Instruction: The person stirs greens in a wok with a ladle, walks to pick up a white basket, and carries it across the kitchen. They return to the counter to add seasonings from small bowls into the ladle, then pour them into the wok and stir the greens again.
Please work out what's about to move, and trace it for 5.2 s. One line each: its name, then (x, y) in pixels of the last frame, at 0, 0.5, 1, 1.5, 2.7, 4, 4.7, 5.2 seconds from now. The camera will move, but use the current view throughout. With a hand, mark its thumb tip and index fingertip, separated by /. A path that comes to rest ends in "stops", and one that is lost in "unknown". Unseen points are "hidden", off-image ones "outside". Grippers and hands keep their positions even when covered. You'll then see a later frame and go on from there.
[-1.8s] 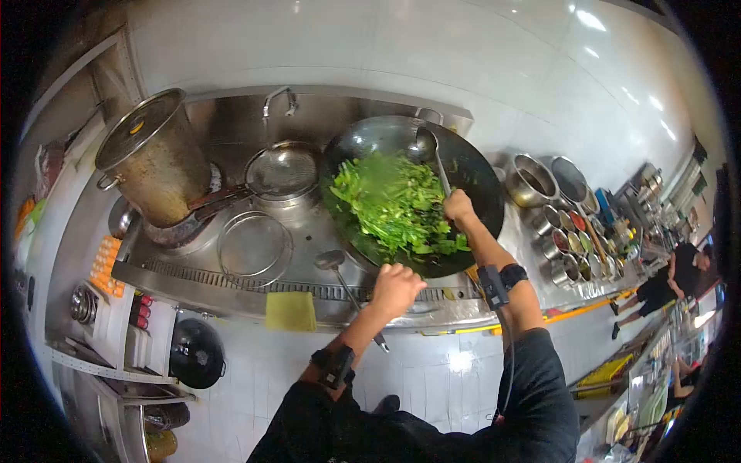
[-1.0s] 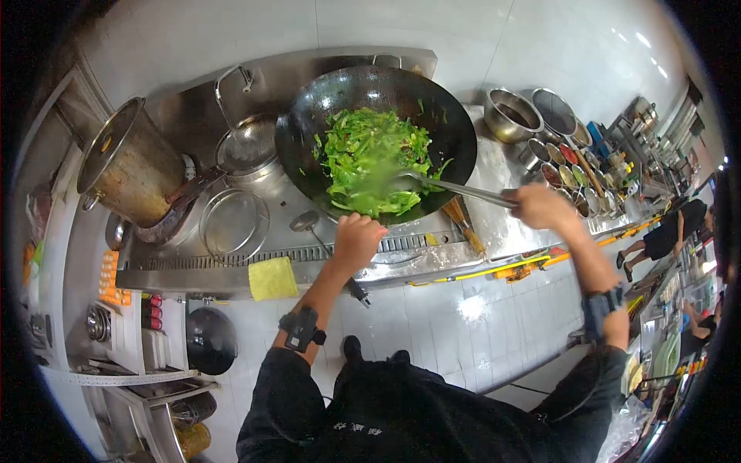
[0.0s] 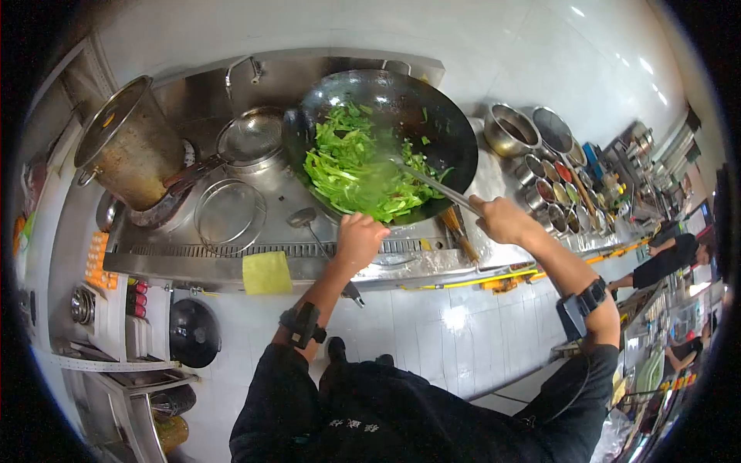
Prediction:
large black wok: (381, 148) (379, 148) (379, 148) (381, 146) (421, 135) stops
long-handled steel ladle: (438, 186) (406, 150) (396, 159) (469, 175) (539, 165) (575, 167) (566, 182) (563, 186)
chopped leafy greens: (368, 168) (367, 166) (368, 164) (367, 157) (387, 149) stops
left hand: (388, 233)/(382, 233) (387, 233)/(379, 235) (387, 234)/(379, 234) (380, 233)/(377, 231) (543, 209)/(542, 201) (584, 204)/(583, 198) (578, 218)/(576, 212) (572, 218)/(570, 213)
right hand: (483, 221)/(475, 201) (448, 180)/(444, 165) (441, 186)/(432, 169) (507, 224)/(506, 209) (572, 207)/(570, 206) (615, 184)/(614, 185) (572, 158)/(571, 157) (580, 157)/(579, 155)

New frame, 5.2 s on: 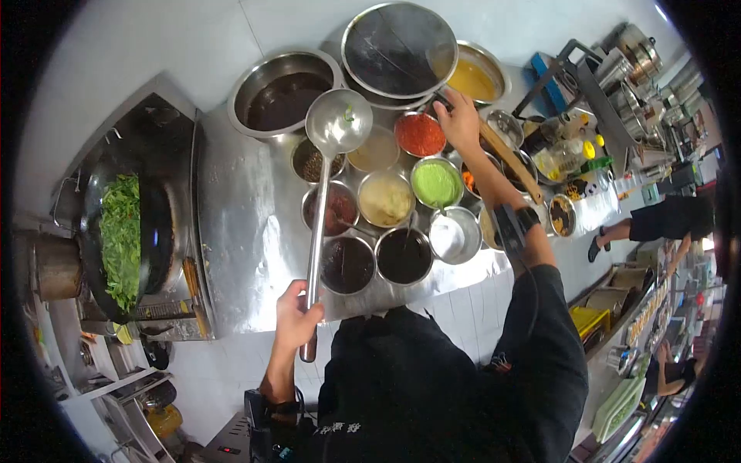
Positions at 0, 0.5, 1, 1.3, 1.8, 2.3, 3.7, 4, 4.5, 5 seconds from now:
long-handled steel ladle: (320, 220) (353, 228) (357, 230) (368, 229) (355, 224) (275, 210) (370, 234) (387, 227) (400, 231) (400, 236)
small metal seasoning spoon: hidden (445, 207) (446, 181) (454, 177) (454, 186) (455, 185) (453, 185) (458, 185) (454, 175) (466, 168)
left hand: (318, 305)/(317, 293) (331, 307)/(331, 297) (345, 307)/(345, 287) (349, 306)/(352, 292) (334, 308)/(339, 285) (288, 321)/(281, 289) (350, 313)/(354, 294) (366, 293)/(367, 282) (382, 291)/(385, 284) (385, 294)/(386, 286)
right hand: (438, 103)/(442, 98) (442, 213)/(453, 206) (452, 175)/(454, 173) (467, 173)/(466, 170) (465, 184)/(464, 182) (464, 181)/(464, 181) (463, 179)/(462, 179) (478, 177)/(474, 177) (469, 177)/(468, 176) (483, 163)/(483, 164)

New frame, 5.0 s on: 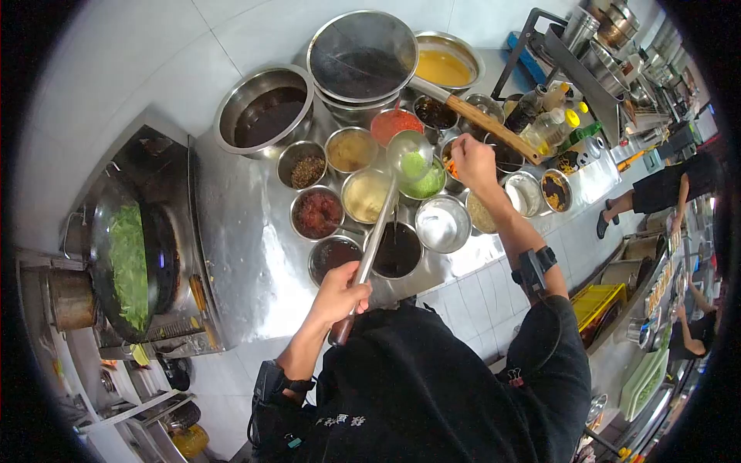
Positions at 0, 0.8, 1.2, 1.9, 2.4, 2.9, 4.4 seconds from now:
long-handled steel ladle: (379, 228) (355, 219) (359, 218) (384, 223) (380, 237) (387, 245) (388, 260)
small metal seasoning spoon: (440, 154) (428, 160) (423, 172) (457, 230) (458, 221) (459, 224) (498, 216)
left hand: (370, 287)/(371, 279) (347, 286)/(350, 267) (345, 284)/(351, 266) (351, 294)/(359, 276) (347, 303)/(356, 289) (347, 309)/(359, 292) (347, 323)/(360, 306)
right hand: (456, 146)/(457, 147) (442, 147)/(441, 146) (438, 166)/(435, 163) (463, 227)/(459, 230) (484, 218)/(479, 216) (470, 233)/(468, 228) (511, 206)/(507, 206)

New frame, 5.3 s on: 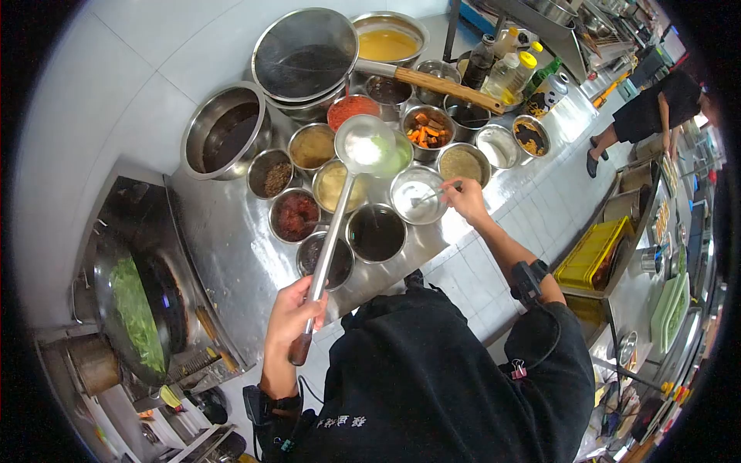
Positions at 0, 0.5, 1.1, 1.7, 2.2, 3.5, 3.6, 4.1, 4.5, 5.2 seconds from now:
long-handled steel ladle: (335, 227) (357, 243) (276, 250) (295, 246) (318, 222) (335, 206) (317, 207) (153, 337) (127, 377) (113, 365)
small metal seasoning spoon: (430, 197) (468, 169) (349, 180) (376, 145) (398, 145) hidden hidden hidden hidden hidden
left hand: (327, 302)/(327, 284) (336, 313)/(342, 298) (285, 316)/(286, 301) (301, 315)/(301, 307) (320, 291)/(321, 273) (323, 282)/(327, 263) (310, 289)/(320, 270) (197, 350)/(191, 331) (209, 421)/(200, 415) (155, 397)/(153, 396)
right hand: (448, 189)/(444, 187) (475, 153)/(474, 157) (361, 166)/(360, 165) (390, 127)/(387, 124) (411, 134)/(410, 134) (467, 154)/(469, 148) (455, 154)/(456, 158) (216, 381)/(205, 367) (153, 390)/(150, 382) (148, 396)/(141, 382)

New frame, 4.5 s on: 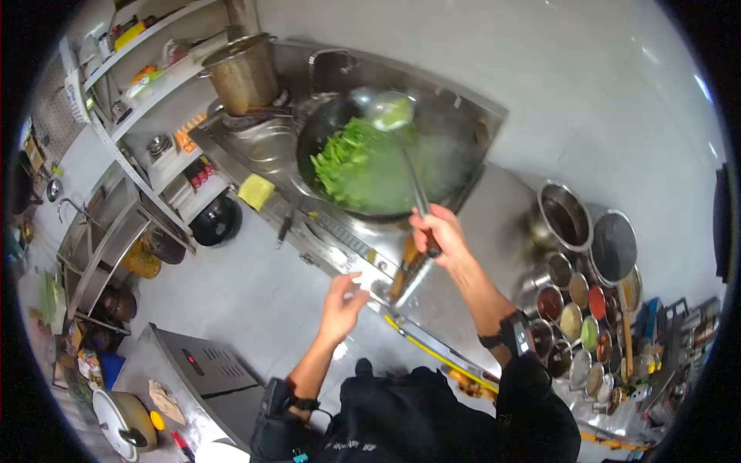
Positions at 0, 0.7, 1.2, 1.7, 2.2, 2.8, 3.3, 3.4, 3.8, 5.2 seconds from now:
large black wok: (380, 156) (384, 154) (357, 164) (364, 165) (366, 165) (385, 152) stops
long-handled steel ladle: (412, 174) (424, 152) (367, 178) (366, 140) (375, 153) (393, 145) (332, 204) (338, 202) (382, 111) (378, 124)
chopped leafy greens: (365, 166) (365, 166) (340, 160) (338, 165) (330, 166) (339, 148) (305, 134) (316, 136) (354, 143) (360, 160)
left hand: (368, 297)/(362, 280) (307, 188)/(305, 185) (299, 177)/(287, 179) (301, 192)/(289, 197) (309, 196)/(299, 201) (322, 204)/(318, 204) (320, 204)/(317, 206) (320, 206)/(318, 206) (322, 205)/(319, 205) (316, 208)/(314, 208)
right hand: (419, 222)/(415, 213) (421, 217)/(423, 202) (355, 256)/(368, 232) (351, 211)/(357, 200) (362, 223)/(373, 208) (375, 224)/(389, 195) (331, 265)/(354, 238) (342, 256)/(357, 232) (390, 149)/(395, 140) (373, 147)/(381, 141)

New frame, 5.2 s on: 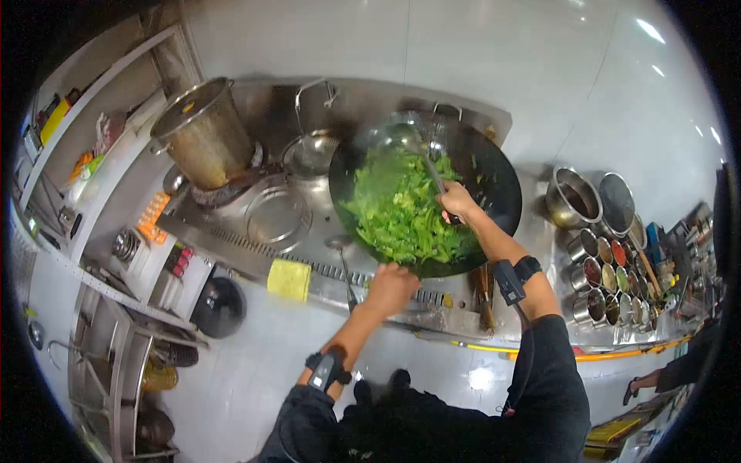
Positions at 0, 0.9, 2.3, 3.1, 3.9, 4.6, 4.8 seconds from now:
large black wok: (424, 193) (424, 218) (424, 199) (423, 198) (426, 197) (435, 201) (434, 201)
long-handled steel ladle: (432, 169) (472, 251) (419, 184) (465, 222) (451, 169) (453, 256) (485, 259)
chopped leafy greens: (405, 208) (416, 220) (406, 208) (412, 205) (410, 202) (430, 210) (427, 207)
left hand: (416, 288)/(412, 289) (428, 310)/(409, 317) (415, 284)/(409, 286) (424, 283)/(416, 286) (409, 283)/(400, 282) stops
right hand: (438, 197)/(437, 187) (510, 292)/(514, 280) (439, 224)/(440, 215) (505, 257)/(500, 244) (456, 198)/(455, 197) (515, 294)/(497, 272) (552, 289)/(532, 272)

